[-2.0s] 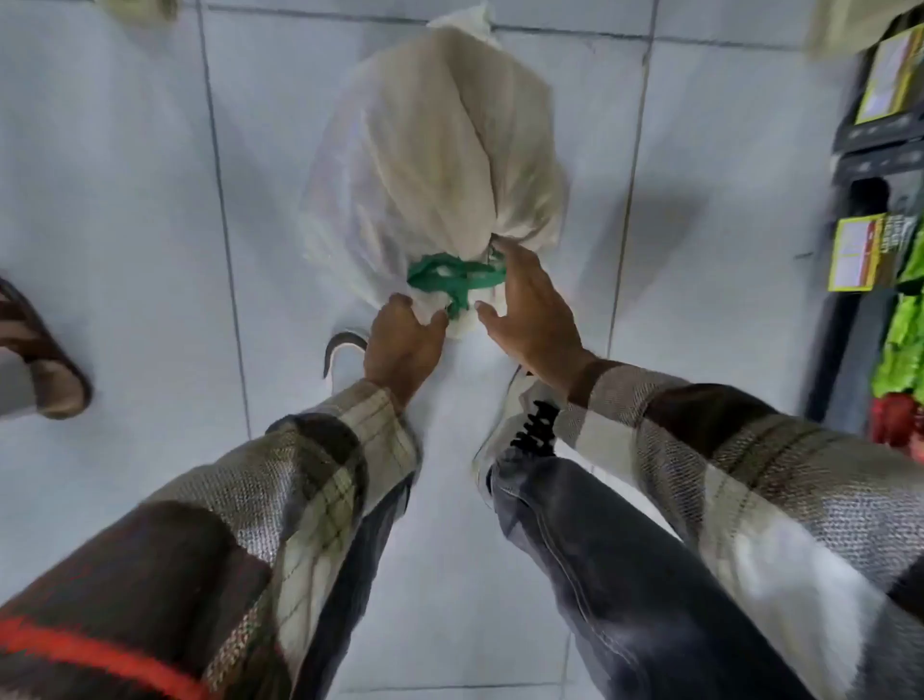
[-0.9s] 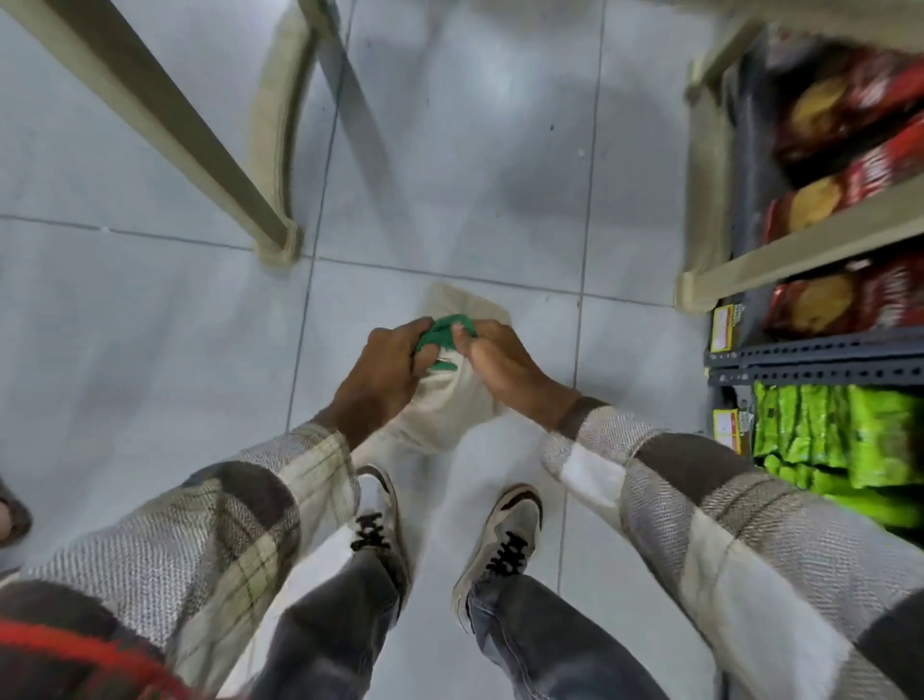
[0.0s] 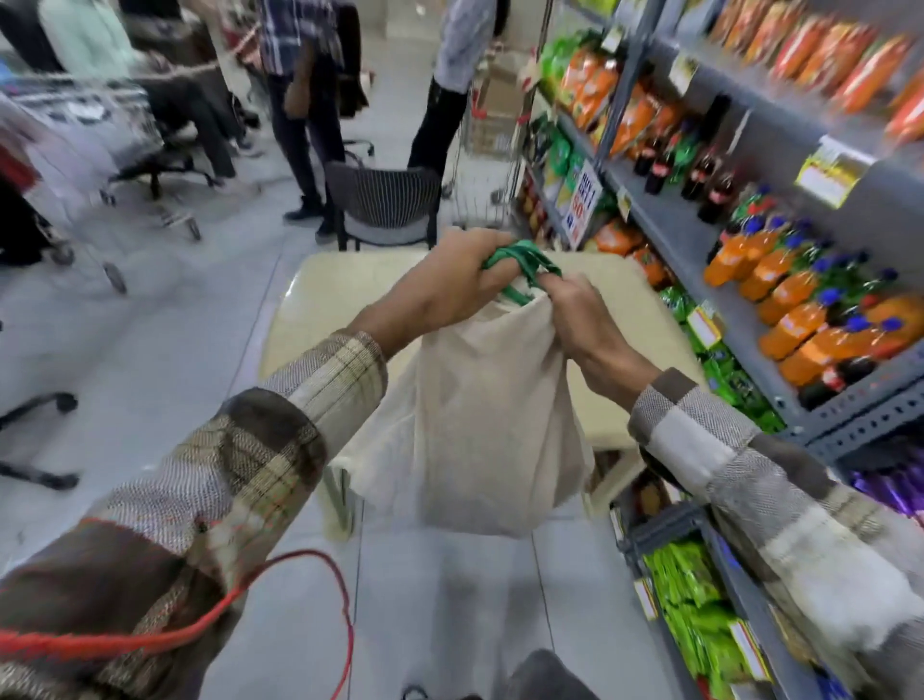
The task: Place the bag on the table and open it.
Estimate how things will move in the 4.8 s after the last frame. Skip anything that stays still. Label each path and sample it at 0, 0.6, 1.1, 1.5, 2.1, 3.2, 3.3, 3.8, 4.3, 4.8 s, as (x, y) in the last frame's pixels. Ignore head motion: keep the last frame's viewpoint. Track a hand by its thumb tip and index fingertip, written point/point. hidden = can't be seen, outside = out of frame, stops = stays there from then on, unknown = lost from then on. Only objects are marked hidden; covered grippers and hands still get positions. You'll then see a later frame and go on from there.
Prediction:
cream cloth bag with green handles: (474, 411) (503, 277) (494, 292) (475, 306) (483, 315) (483, 327) (481, 331) (480, 348) (486, 323) (485, 329)
left hand: (509, 262)/(507, 281) (524, 146)/(527, 157) (500, 213)/(501, 221) (461, 254)/(466, 258) (442, 283)/(445, 274) (420, 288)/(430, 297) (434, 292)/(423, 306) (455, 322)/(452, 328) (435, 290)/(438, 291) (468, 289)/(453, 299)
right hand: (532, 269)/(519, 295) (543, 156)/(544, 183) (518, 216)/(523, 235) (484, 255)/(502, 266) (510, 291)/(511, 275) (518, 280)/(511, 280) (514, 286)/(516, 279) (480, 311)/(457, 307) (530, 281)/(521, 272) (504, 285)/(497, 291)

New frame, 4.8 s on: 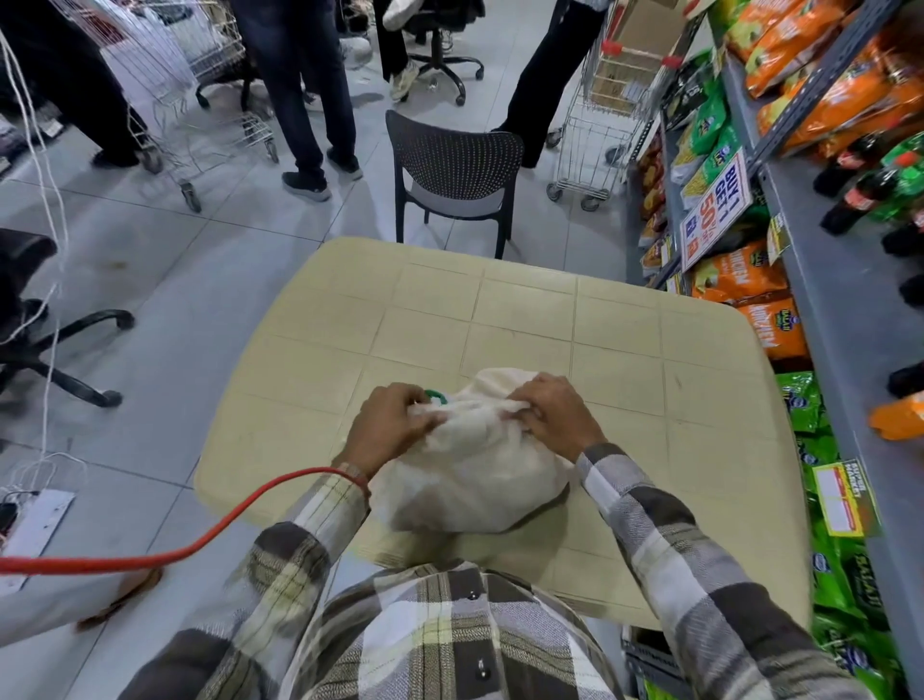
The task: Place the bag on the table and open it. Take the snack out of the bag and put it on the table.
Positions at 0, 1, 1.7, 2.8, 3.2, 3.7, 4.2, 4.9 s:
cream cloth bag with green handles: (469, 462) (461, 466) (468, 454) (476, 460) (468, 442) (500, 462) (479, 467) (468, 467)
left hand: (450, 412)/(427, 416) (319, 463)/(315, 451) (452, 496)/(454, 495) (426, 386)/(427, 371) (432, 444)/(435, 427) (442, 498)/(449, 444) (411, 490)/(425, 423) (424, 483)/(411, 440)
right hand: (514, 404)/(506, 402) (620, 416)/(623, 408) (500, 482)/(501, 476) (468, 422)/(459, 382) (505, 460)/(468, 392) (582, 461)/(568, 399) (540, 461)/(530, 401) (492, 452)/(478, 439)

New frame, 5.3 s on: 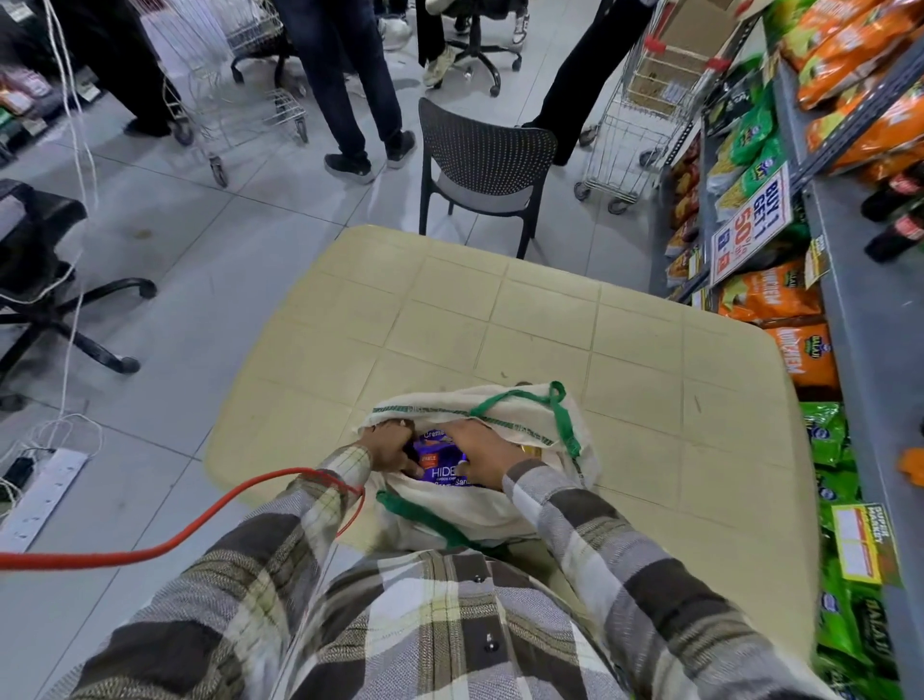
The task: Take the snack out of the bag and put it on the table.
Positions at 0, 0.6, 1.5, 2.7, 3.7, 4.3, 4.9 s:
blue Hide & Seek creme sandwich pack: (440, 459) (434, 458) (395, 428) (315, 399) stops
gold Krack Jack biscuit pack: (528, 453) (528, 453) (528, 453) (528, 453) (528, 453) (528, 453) (645, 416)
left hand: (423, 472)/(416, 439) (436, 479)/(416, 459) (362, 407)/(373, 400) (289, 412)/(288, 416) (466, 445)/(475, 446) (507, 404)/(510, 394) (516, 404)/(501, 392)
right hand: (459, 470)/(442, 430) (452, 468)/(436, 436) (469, 401)/(464, 388) (362, 400)/(353, 386) (480, 421)/(465, 416) (573, 471)/(577, 451) (602, 486)/(591, 450)

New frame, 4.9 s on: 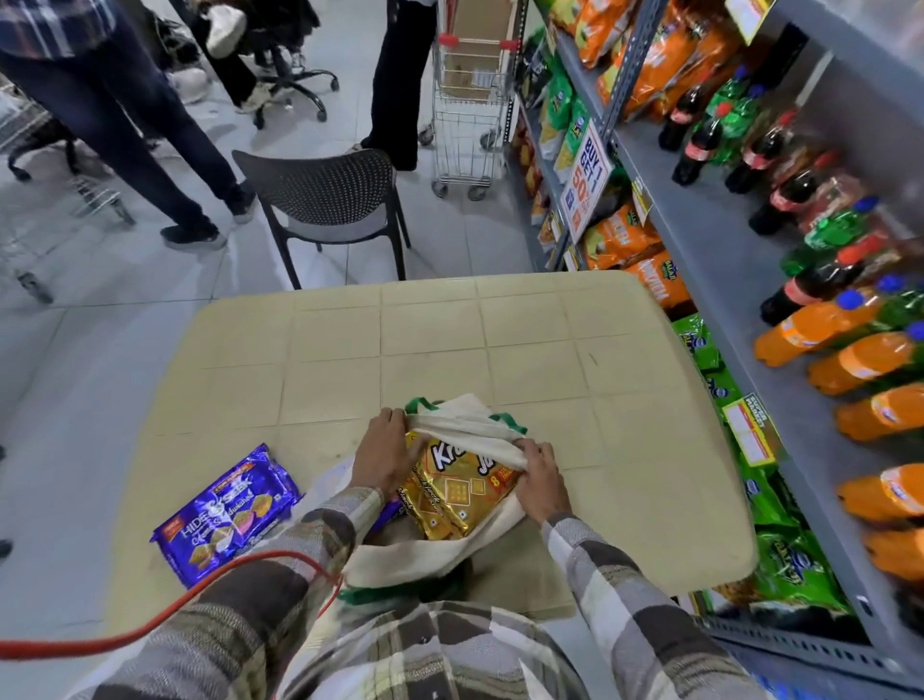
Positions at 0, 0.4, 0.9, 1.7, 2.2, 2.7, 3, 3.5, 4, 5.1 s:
gold Krack Jack biscuit pack: (455, 483) (460, 488) (449, 496) (443, 500) (416, 507) (362, 518) (377, 445) (475, 347) (506, 365) (502, 371)
left hand: (424, 435)/(408, 427) (424, 456)/(403, 435) (412, 468)/(394, 486) (406, 475)/(393, 480) (370, 471)/(368, 500) (309, 465)/(316, 496) (318, 392)/(331, 413) (438, 315)/(441, 335) (470, 362)/(477, 344) (398, 497)/(382, 485)
right hand: (532, 477)/(513, 446) (530, 468)/(517, 457) (507, 470)/(509, 458) (489, 478)/(496, 456) (460, 493)/(458, 482) (411, 518)/(416, 500) (429, 449)/(432, 434) (514, 340)/(515, 349) (527, 371)/(544, 363) (441, 487)/(433, 476)

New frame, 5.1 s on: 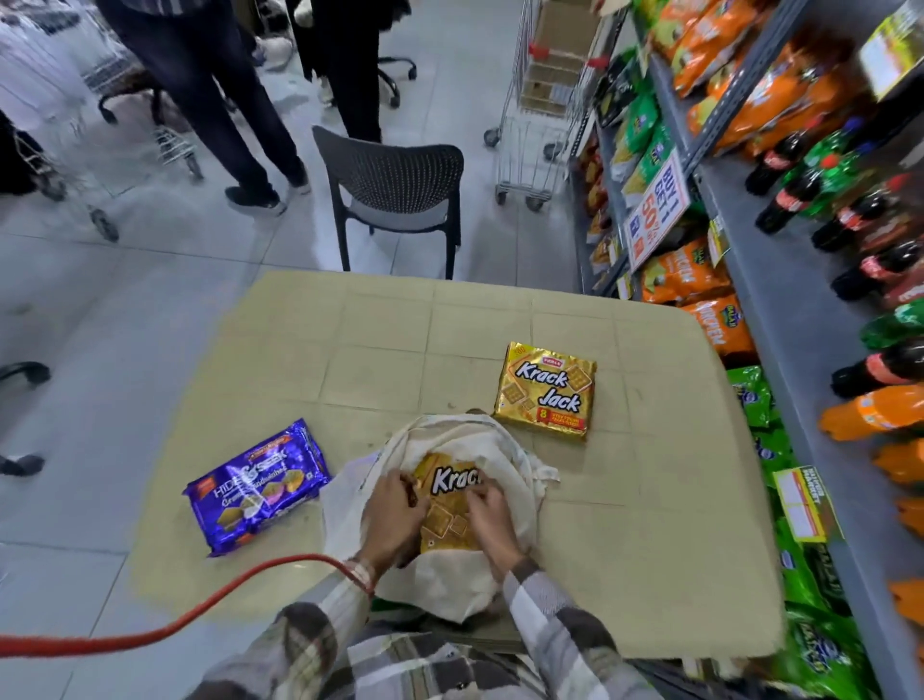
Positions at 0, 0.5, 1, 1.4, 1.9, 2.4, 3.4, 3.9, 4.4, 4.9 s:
gold Krack Jack biscuit pack: (450, 502) (462, 506) (449, 535) (412, 576) (383, 593) (394, 529) (655, 460) (669, 470) stops
left hand: (428, 499)/(414, 484) (452, 537)/(411, 498) (411, 567)/(407, 546) (358, 634)/(367, 564) (312, 660)/(334, 571) (326, 579)/(343, 493) (614, 466)/(624, 444) (630, 470)/(636, 450) (503, 444)/(506, 431) (427, 538)/(419, 541)
right hand: (472, 497)/(465, 484) (505, 522)/(508, 514) (478, 540)/(495, 543) (451, 606)/(467, 599) (433, 636)/(440, 612) (444, 551)/(453, 541) (687, 479)/(678, 504) (698, 494)/(692, 512) (588, 468)/(602, 446) (426, 530)/(415, 528)

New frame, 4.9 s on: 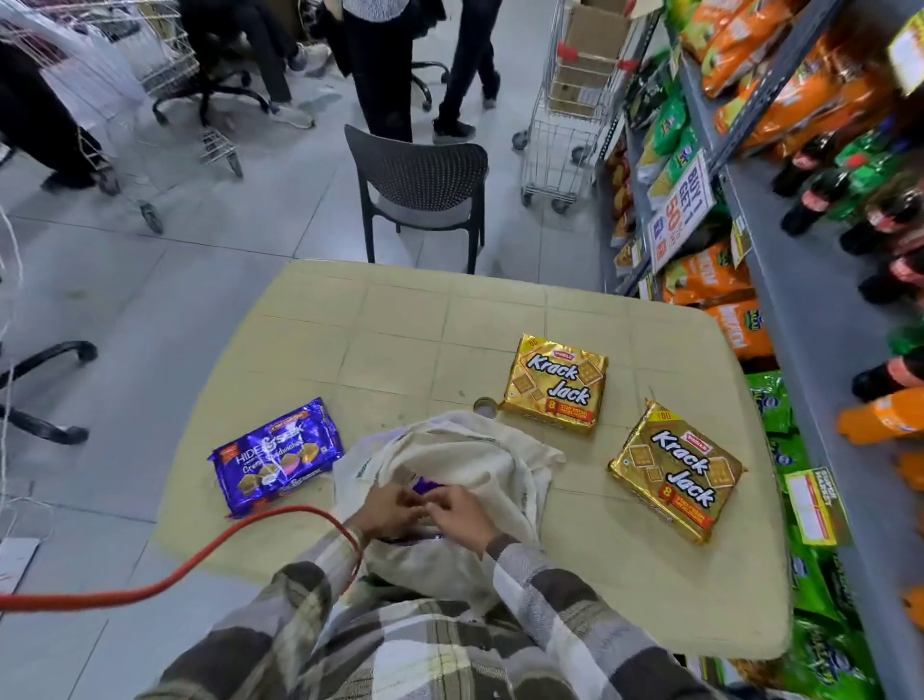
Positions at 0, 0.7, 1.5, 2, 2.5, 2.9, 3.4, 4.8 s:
cream cloth bag with green handles: (448, 498) (439, 508) (439, 508) (439, 508) (439, 508) (439, 508) (439, 508) (429, 487)
slim purple Hide & Seek biscuit pack: (440, 537) (436, 547) (432, 514) (417, 461) (394, 371) (390, 358) (388, 366) (388, 366)
left hand: (430, 513)/(424, 518) (402, 559)/(399, 535) (396, 508)/(401, 497) (374, 453)/(378, 450) (350, 370)/(351, 374) (350, 362)/(355, 364) (347, 370)/(323, 369) (372, 472)/(373, 454)
right hand: (430, 506)/(420, 505) (472, 559)/(476, 534) (477, 507)/(481, 514) (464, 456)/(466, 452) (438, 366)/(443, 364) (431, 360)/(432, 352) (429, 376)/(445, 361) (470, 448)/(470, 418)

